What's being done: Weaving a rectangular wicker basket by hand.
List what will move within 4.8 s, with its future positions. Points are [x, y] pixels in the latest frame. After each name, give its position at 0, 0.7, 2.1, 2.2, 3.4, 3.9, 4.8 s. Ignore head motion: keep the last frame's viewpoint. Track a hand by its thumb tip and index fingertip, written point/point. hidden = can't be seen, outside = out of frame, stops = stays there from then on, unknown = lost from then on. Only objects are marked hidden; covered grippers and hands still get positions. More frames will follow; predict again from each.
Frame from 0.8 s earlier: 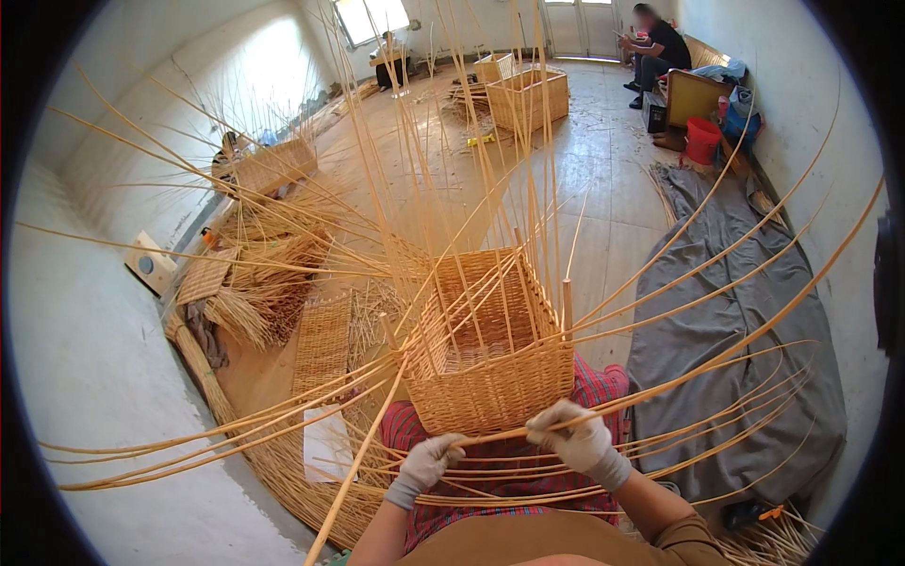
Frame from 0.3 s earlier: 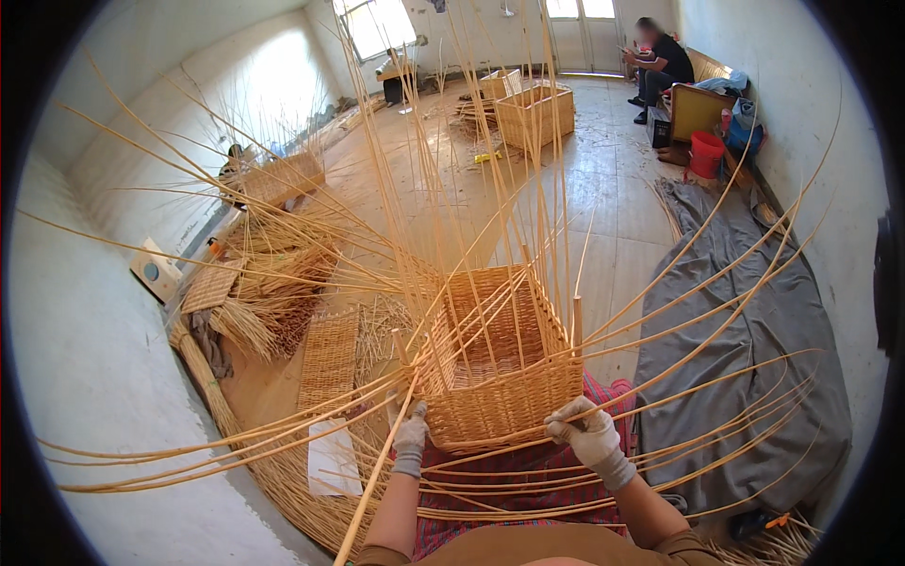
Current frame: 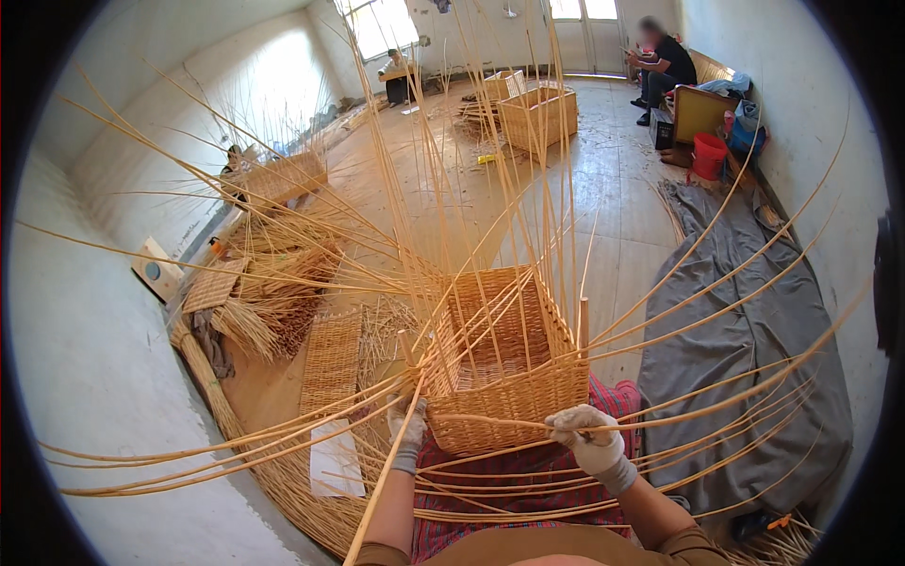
long wicker weaving strand: [714, 408] [633, 394] [625, 372] [625, 373] [575, 285] [461, 236] [500, 261]
left hand: [402, 397]/[413, 404] [403, 388]/[401, 381] [401, 394]/[400, 384] [401, 395]/[400, 385] [477, 387]/[472, 392] [471, 377]/[471, 387] [472, 367]/[473, 380]
right hand: [554, 431]/[561, 428] [542, 410]/[552, 404] [539, 401]/[550, 398] [539, 400]/[551, 397] [524, 341]/[523, 335] [460, 298]/[456, 270] [472, 308]/[504, 271]

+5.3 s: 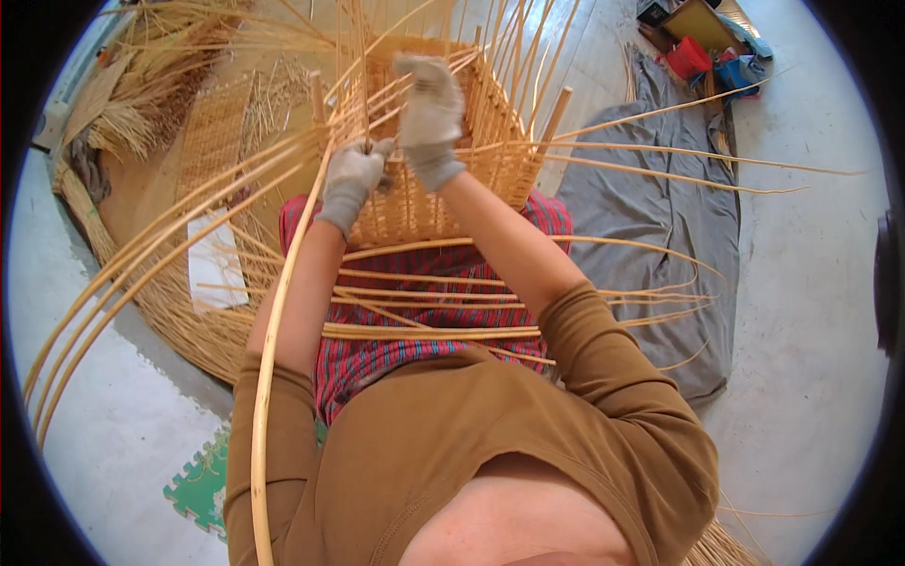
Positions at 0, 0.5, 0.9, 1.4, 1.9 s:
long wicker weaving strand: hidden hidden hidden [632, 161] [474, 8]
left hand: [392, 142]/[384, 159] [410, 147]/[374, 155] [401, 145]/[370, 157] [412, 143]/[382, 116] [450, 130]/[442, 149]
right hand: [414, 69]/[407, 75] [473, 127]/[446, 135] [438, 130]/[426, 138] [515, 150]/[531, 146] [483, 65]/[497, 29]

